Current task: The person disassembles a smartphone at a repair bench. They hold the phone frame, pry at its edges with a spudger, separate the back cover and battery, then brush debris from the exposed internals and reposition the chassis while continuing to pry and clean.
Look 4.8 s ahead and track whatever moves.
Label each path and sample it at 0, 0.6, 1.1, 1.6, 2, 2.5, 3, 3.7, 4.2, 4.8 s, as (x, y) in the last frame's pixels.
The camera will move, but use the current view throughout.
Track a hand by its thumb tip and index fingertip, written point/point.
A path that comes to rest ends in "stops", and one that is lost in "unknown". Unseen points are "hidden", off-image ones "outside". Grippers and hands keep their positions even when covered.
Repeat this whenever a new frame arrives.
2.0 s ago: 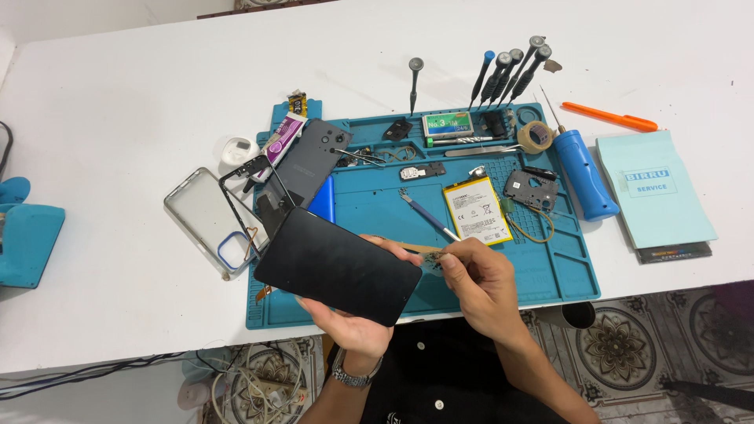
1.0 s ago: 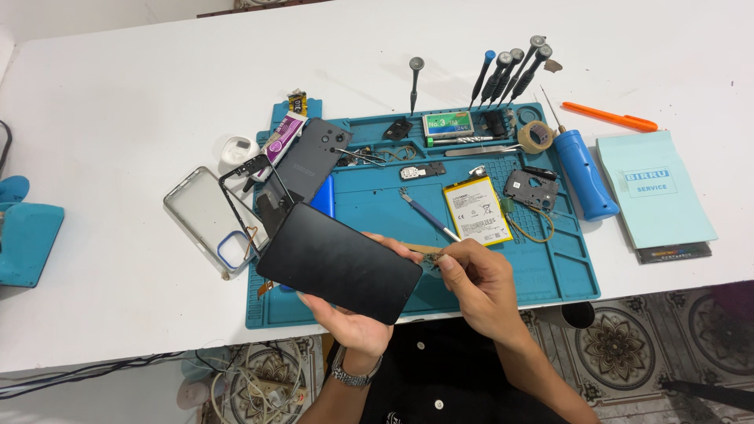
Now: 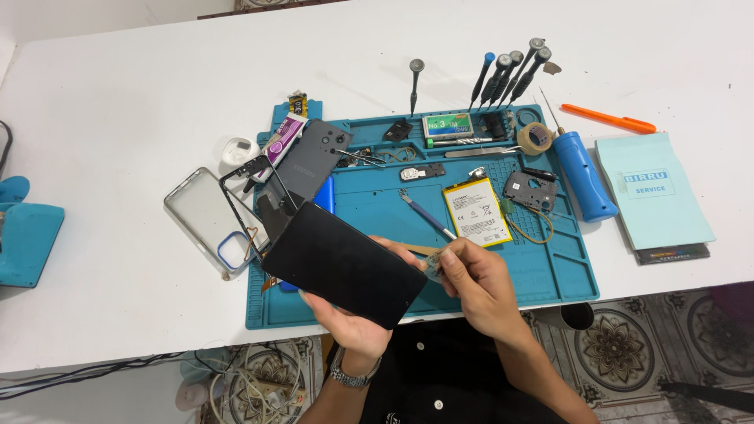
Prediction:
black smartphone screen and chassis: (345, 265) (353, 264) (399, 269) (421, 271) (447, 277) (428, 273) (455, 283) (452, 280) (450, 284) (449, 262)
thin flat pry blade: (434, 266) (432, 268) (445, 264) (462, 256) (464, 254) (468, 251) hidden hidden (498, 241) (432, 209)
left hand: (298, 293)/(374, 246) (309, 290)/(382, 247) (362, 279)/(428, 268) (391, 281)/(427, 257) (404, 281)/(418, 297) (394, 278)/(443, 264) (417, 294)/(413, 311) (422, 287)/(408, 318) (412, 291)/(442, 310) (415, 277)/(424, 292)
right hand: (447, 254)/(438, 271) (439, 267)/(436, 269) (454, 263)/(449, 262) (470, 261)/(461, 263) (492, 249)/(481, 255) (472, 256)/(461, 251) (507, 250)/(497, 251) (502, 229)/(496, 228) (499, 231)/(495, 224) (453, 257)/(486, 199)

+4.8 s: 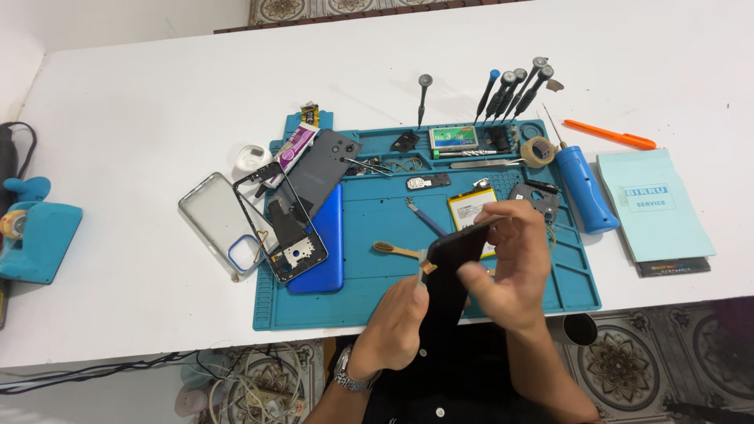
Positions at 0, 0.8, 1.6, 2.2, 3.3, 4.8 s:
black smartphone screen and chassis: (452, 271) (379, 254) (393, 245) (408, 259) (386, 260) (380, 255)
thin flat pry blade: (438, 218) (355, 176) (335, 175) (367, 187) (367, 187) hidden
left hand: (419, 285)/(428, 301) (348, 285)/(409, 245) (349, 275)/(377, 236) (372, 272)/(417, 244) (337, 245)/(403, 231) (367, 268)/(375, 229)
right hand: (457, 266)/(491, 209) (401, 321)/(438, 205) (442, 292)/(453, 225) (502, 225)/(515, 207) (433, 324)/(436, 272) (421, 301)/(421, 265)

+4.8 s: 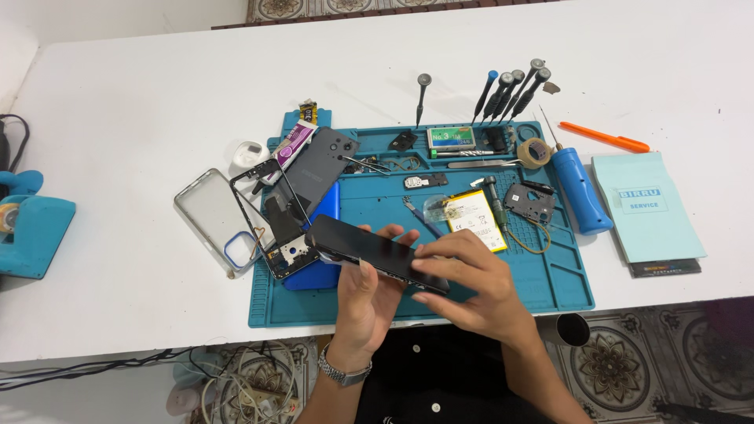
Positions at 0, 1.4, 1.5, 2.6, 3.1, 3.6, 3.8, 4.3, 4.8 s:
black smartphone screen and chassis: (377, 253) (427, 224) (428, 224) (368, 229) (433, 261) (419, 258) (413, 248) (408, 287) (397, 313)
left hand: (364, 266)/(372, 228) (439, 273)/(409, 199) (438, 275)/(411, 198) (360, 261)/(349, 192) (412, 321)/(404, 245) (403, 259)/(411, 243) (404, 256)/(409, 241) (386, 295)/(381, 278) (335, 308)/(344, 264)
right hand: (417, 300)/(418, 264) (408, 309)/(417, 245) (407, 309)/(416, 244) (410, 318)/(421, 228) (497, 222)/(480, 196) (461, 242)/(444, 230) (443, 260)/(437, 256) (446, 293)/(442, 281) (409, 335)/(424, 336)

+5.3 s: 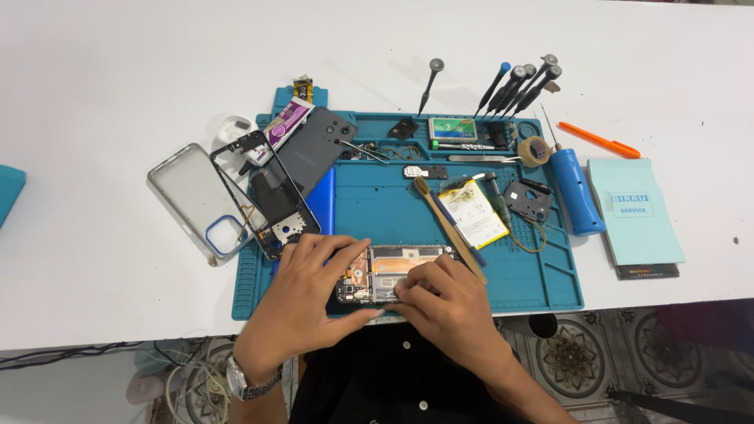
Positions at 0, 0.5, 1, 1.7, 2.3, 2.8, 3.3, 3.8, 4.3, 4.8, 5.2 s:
left hand: (374, 317)/(365, 244) (388, 315)/(367, 240) (387, 308)/(364, 266) (376, 289)/(358, 260) (374, 292)/(343, 257) (376, 290)/(344, 264) (385, 288)/(349, 268) (379, 291)/(348, 261) (391, 302)/(371, 272) (377, 293)/(365, 288) (375, 280)/(366, 277)
right hand: (394, 305)/(405, 295) (463, 317)/(482, 279) (449, 310)/(468, 289) (444, 298)/(459, 288) (434, 307)/(459, 300) (434, 309)/(455, 298) (434, 306)/(453, 296) (435, 305)/(451, 296) (431, 305)/(458, 303) (431, 305)/(446, 290) (428, 303)/(444, 288)

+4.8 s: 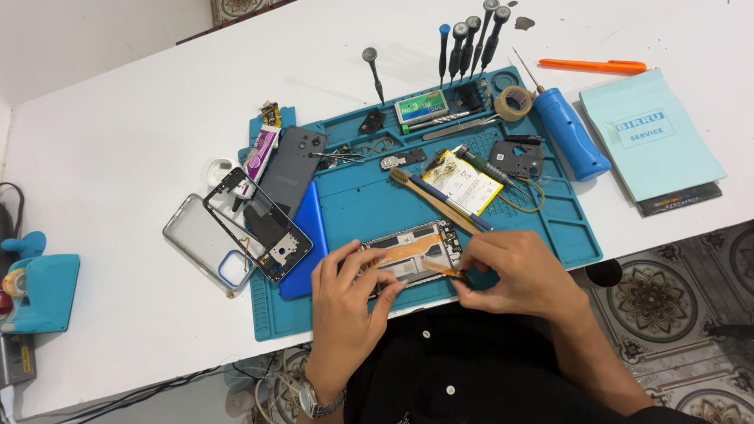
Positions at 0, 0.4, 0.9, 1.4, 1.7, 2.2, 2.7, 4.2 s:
left hand: (400, 286)/(389, 284) (395, 274)/(387, 273) (387, 245)/(379, 250) (388, 247)/(383, 250) (379, 256)/(377, 247) (397, 301)/(370, 273) (398, 296)/(370, 272) (404, 286)/(380, 271)
right hand: (458, 286)/(470, 268) (455, 284)/(467, 266) (448, 291)/(466, 268) (424, 287)/(423, 275) (407, 299)/(399, 280) (404, 297)/(395, 273) (406, 302)/(396, 275) (413, 292)/(400, 271)

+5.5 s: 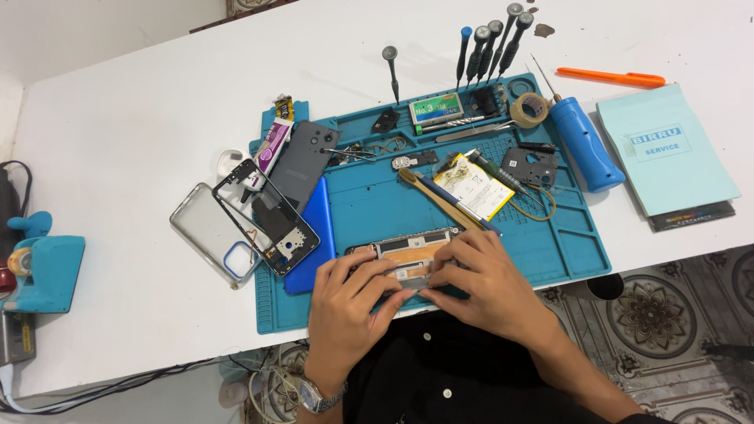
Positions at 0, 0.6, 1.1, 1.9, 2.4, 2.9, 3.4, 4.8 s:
wooden toothbrush: (449, 208) (449, 208) (448, 211) (441, 216) (438, 216) (437, 225) (439, 224) (438, 256)
left hand: (409, 294)/(393, 288) (420, 301)/(403, 278) (445, 305)/(418, 275) (430, 298)/(422, 273) (440, 304)/(425, 277) (434, 303)/(412, 297) (432, 303)/(414, 297) (420, 291)/(409, 292)
right hand: (427, 299)/(436, 284) (432, 297)/(435, 277) (475, 245)/(473, 222) (470, 247)/(472, 228) (479, 239)/(475, 224) (480, 242)/(478, 221) (478, 239)/(474, 224) (468, 247)/(477, 239)

